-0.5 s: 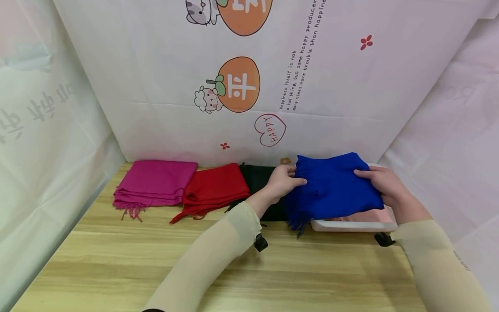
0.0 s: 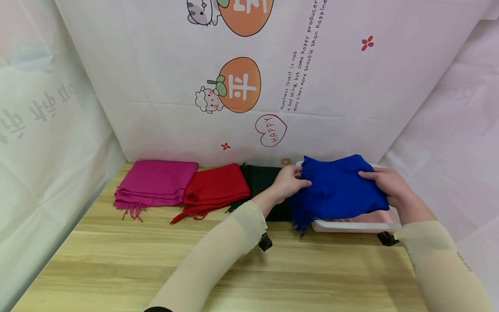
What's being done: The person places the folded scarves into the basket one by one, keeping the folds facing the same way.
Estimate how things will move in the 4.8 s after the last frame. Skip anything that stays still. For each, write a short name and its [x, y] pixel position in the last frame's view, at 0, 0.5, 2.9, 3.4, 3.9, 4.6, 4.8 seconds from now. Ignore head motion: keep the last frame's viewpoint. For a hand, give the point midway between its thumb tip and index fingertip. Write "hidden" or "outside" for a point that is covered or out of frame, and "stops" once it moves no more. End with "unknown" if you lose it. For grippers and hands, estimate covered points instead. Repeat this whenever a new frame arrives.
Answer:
blue folded scarf: [339, 189] [345, 190] [356, 196] [358, 197] stops
left hand: [311, 175] [316, 175] [330, 182] [333, 184] [334, 184] [334, 193] [334, 194]
right hand: [366, 170] [371, 171] [387, 180] [387, 183] [387, 184] [383, 185] [383, 186]

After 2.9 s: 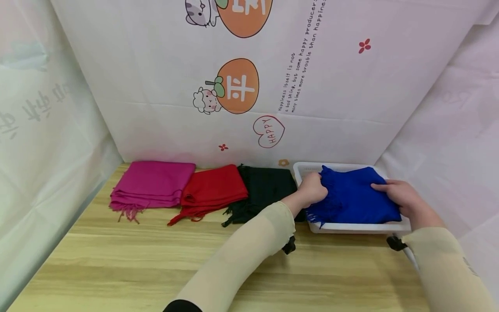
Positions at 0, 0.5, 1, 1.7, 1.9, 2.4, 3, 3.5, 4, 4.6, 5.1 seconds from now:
left hand: [327, 183] [330, 185] [331, 186] [331, 194] [331, 195] [333, 198] [332, 199] [334, 203] [335, 205] stops
right hand: [384, 181] [384, 184] [383, 185] [379, 187] [379, 187] stops

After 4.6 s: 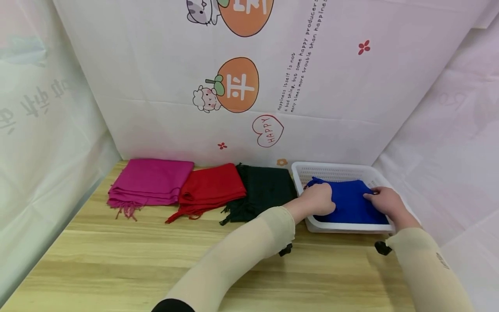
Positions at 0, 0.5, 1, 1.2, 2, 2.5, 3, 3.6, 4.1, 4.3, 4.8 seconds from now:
left hand: [332, 205] [332, 207] [330, 203] [331, 196] [323, 195] [318, 193] [311, 191] [297, 187] [280, 183] [271, 182] [257, 181]
right hand: [375, 192] [375, 191] [376, 190] [376, 189] [366, 188] [361, 188] [355, 188] [344, 187] [335, 185] [331, 184] [322, 181]

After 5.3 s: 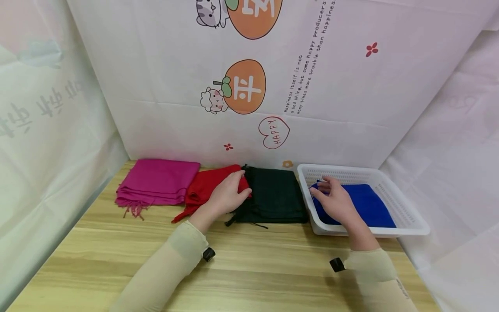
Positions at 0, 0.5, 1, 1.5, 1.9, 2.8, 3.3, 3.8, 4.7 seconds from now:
left hand: [252, 181] [247, 179] [239, 178] [231, 177] [224, 176] [207, 174] [199, 175] [191, 176] [175, 175]
right hand: [322, 182] [316, 181] [309, 180] [302, 180] [294, 181] [266, 186] [253, 188] [238, 189] [214, 192]

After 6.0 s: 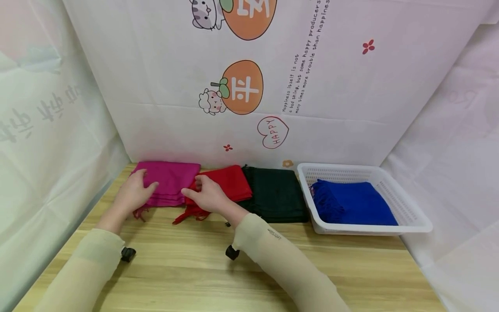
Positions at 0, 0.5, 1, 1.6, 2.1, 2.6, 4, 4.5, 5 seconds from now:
left hand: [155, 176] [152, 174] [149, 174] [146, 176] [141, 182] [140, 181] unknown
right hand: [194, 184] [193, 179] [191, 176] [190, 180] [188, 183] [186, 185] [188, 192] [187, 200] [183, 193]

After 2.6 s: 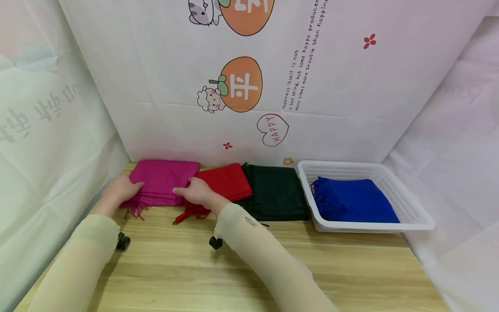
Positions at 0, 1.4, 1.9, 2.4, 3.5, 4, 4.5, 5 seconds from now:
magenta folded scarf: [160, 183] [155, 190] [154, 192] stops
right hand: [186, 184] [188, 191] [187, 198] [183, 192] [184, 194] [185, 187] stops

